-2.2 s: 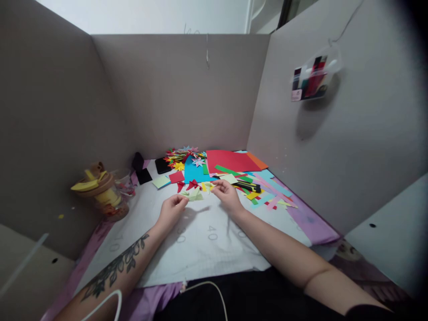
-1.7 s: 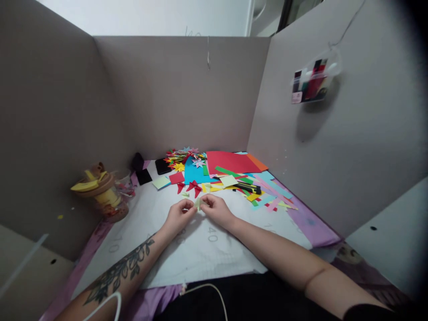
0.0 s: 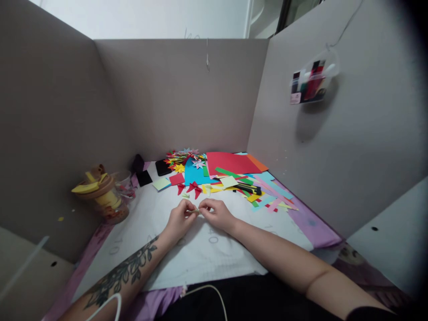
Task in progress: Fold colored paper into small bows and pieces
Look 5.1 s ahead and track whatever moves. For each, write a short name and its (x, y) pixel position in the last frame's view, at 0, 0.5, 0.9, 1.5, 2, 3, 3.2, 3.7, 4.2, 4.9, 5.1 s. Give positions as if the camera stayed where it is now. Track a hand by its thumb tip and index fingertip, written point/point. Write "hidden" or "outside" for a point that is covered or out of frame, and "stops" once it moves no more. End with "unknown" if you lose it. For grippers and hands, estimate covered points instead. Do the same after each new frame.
pale green folded paper piece: (197, 210) (196, 208) (196, 208) (196, 208) (197, 210) (197, 216) (197, 216) (197, 218) (198, 220) (199, 209) (199, 212)
left hand: (197, 212)/(192, 211) (195, 208)/(187, 206) (195, 208)/(188, 207) (191, 205)/(190, 204) (195, 205)/(193, 207) (198, 209)/(199, 221) (198, 209)/(199, 221) (200, 210)/(201, 221) (198, 214)/(201, 223) (197, 211)/(197, 219) (197, 213)/(197, 221)
right hand: (202, 210)/(199, 211) (202, 207)/(201, 210) (202, 206)/(200, 208) (202, 207)/(200, 208) (205, 206)/(200, 207) (203, 208)/(200, 210) (202, 208)/(200, 210) (203, 209)/(202, 211) (202, 209)/(202, 212) (207, 197)/(210, 202) (204, 204)/(204, 205)

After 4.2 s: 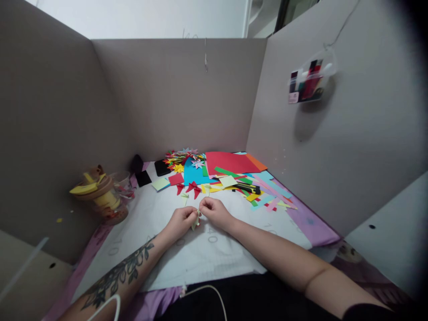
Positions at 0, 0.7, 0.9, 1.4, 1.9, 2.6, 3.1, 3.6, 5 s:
pale green folded paper piece: (197, 220) (198, 209) (199, 212) (198, 212) (199, 212) (194, 204) (197, 208) (199, 209) (199, 213)
left hand: (197, 214)/(200, 223) (196, 211)/(196, 219) (196, 213)/(196, 221) (196, 211)/(196, 213) (196, 209)/(197, 213) (190, 203)/(190, 208) (195, 209)/(196, 205) (194, 210)/(198, 206) (196, 213)/(198, 214)
right hand: (201, 209)/(201, 212) (206, 197)/(209, 202) (203, 204)/(203, 205) (201, 207)/(201, 212) (201, 207)/(201, 211) (207, 200)/(208, 203) (203, 208)/(197, 201) (203, 205)/(198, 204) (199, 209)/(200, 211)

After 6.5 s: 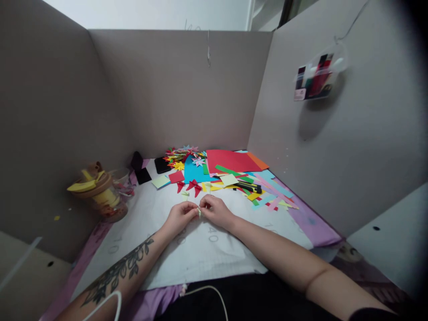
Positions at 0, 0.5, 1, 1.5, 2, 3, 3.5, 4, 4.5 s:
left hand: (199, 210)/(198, 212) (197, 207)/(197, 208) (197, 207)/(197, 210) (197, 213)/(198, 206) (197, 209)/(198, 212) (191, 210)/(193, 214) (191, 210)/(192, 214) (194, 210)/(195, 216) (190, 209)/(190, 213)
right hand: (202, 209)/(202, 210) (199, 209)/(198, 210) (201, 206)/(202, 207) (203, 206)/(205, 204) (201, 208)/(203, 206) (204, 205)/(206, 198) (206, 201)/(205, 197) (203, 206)/(203, 210) (206, 201)/(205, 201)

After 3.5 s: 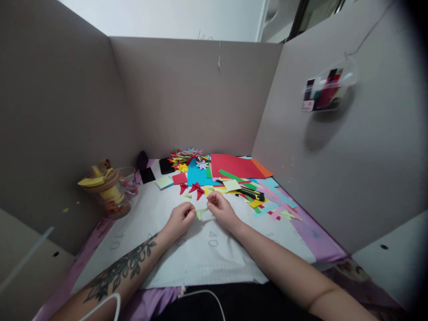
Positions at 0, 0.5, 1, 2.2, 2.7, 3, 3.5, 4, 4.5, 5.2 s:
pale green folded paper piece: (201, 213) (201, 213) (199, 210) (198, 205) stops
left hand: (193, 212)/(194, 217) (196, 212)/(196, 218) (192, 210)/(192, 215) (172, 198)/(175, 196) (170, 184)/(166, 188) (168, 187)/(167, 189) (166, 188)/(165, 190) (166, 184)/(164, 188) (165, 184)/(164, 182) unknown
right hand: (208, 204)/(207, 200) (205, 209)/(205, 213) (208, 204)/(207, 204) (201, 205)/(197, 208) (204, 209)/(197, 207) (207, 209)/(201, 211) (207, 208)/(201, 209) (206, 208)/(201, 210) (206, 208)/(200, 209) (204, 209)/(196, 209)

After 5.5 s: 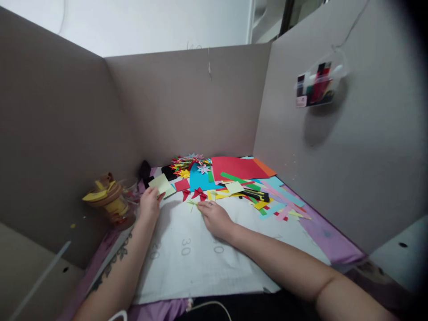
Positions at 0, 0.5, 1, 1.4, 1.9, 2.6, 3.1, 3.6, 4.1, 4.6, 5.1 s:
pale green folded paper piece: (197, 205) (175, 209) stops
pale green square paper sheet: (160, 185) (160, 189) (201, 211) (202, 225) (201, 219) (200, 219) (202, 219) (204, 215) (197, 213) (200, 217) (201, 217)
left hand: (158, 188)/(160, 183) (166, 195)/(163, 188) (201, 221)/(199, 203) (202, 236)/(206, 228) (197, 220)/(195, 228) (194, 219)/(192, 225) (197, 221)/(200, 220) (198, 221)/(202, 219) (196, 214)/(195, 208) (200, 220)/(202, 218) (200, 219)/(201, 223)
right hand: (204, 214)/(194, 207) (184, 212)/(176, 203) (211, 219)/(207, 221) (211, 224)/(210, 228) (209, 217)/(212, 221) (209, 213)/(213, 218) (209, 215)/(211, 214) (205, 219)/(204, 217) (210, 212)/(203, 209) (205, 214)/(203, 214) (206, 213)/(207, 213)

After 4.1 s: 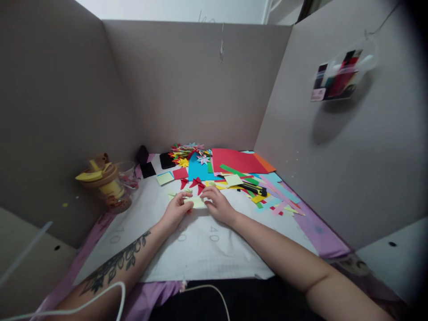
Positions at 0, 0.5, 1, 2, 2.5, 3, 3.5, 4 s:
left hand: (193, 203)/(192, 196) (197, 208)/(199, 207) (197, 208)/(197, 211) (197, 208)/(198, 206) (197, 208)/(196, 206) (195, 210)/(197, 207) (195, 208)/(196, 203) (193, 206)/(191, 200)
right hand: (207, 202)/(201, 198) (203, 204)/(200, 203) (204, 202)/(205, 203) (204, 202)/(203, 204) (205, 201)/(204, 203) (202, 208)/(197, 205) (204, 207)/(198, 199) (206, 205)/(203, 191)

